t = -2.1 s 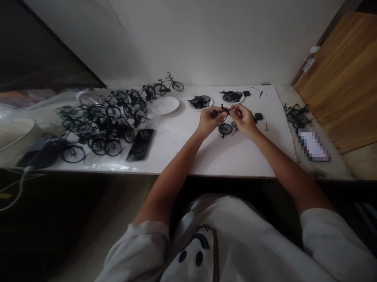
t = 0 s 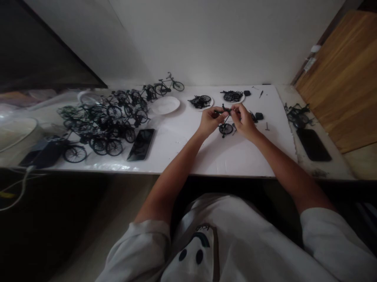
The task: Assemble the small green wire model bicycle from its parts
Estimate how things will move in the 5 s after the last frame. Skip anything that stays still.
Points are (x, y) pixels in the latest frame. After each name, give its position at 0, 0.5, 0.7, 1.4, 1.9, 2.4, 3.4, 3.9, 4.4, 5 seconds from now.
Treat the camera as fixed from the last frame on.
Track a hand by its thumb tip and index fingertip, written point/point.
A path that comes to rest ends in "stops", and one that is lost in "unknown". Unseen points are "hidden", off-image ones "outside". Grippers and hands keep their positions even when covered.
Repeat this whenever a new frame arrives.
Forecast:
small precision screwdriver: (238, 114) (238, 114) (238, 114) (238, 114) (238, 114) (239, 112) (242, 112) (242, 111) (244, 107) (248, 102)

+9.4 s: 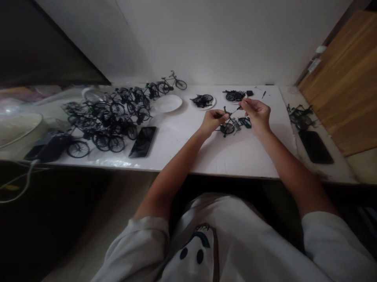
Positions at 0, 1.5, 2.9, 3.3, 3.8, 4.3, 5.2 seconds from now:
left hand: (234, 116)/(225, 118) (234, 115)/(226, 118) (231, 114)/(223, 116) (232, 115)/(223, 116) (234, 115)/(224, 116) (236, 115)/(229, 115) (231, 116)/(229, 111)
right hand: (241, 101)/(243, 101) (244, 99)/(244, 97) (239, 102)/(242, 100) (239, 102)/(244, 104) (240, 103)/(248, 107) (247, 96)/(250, 103) (231, 113)/(235, 115)

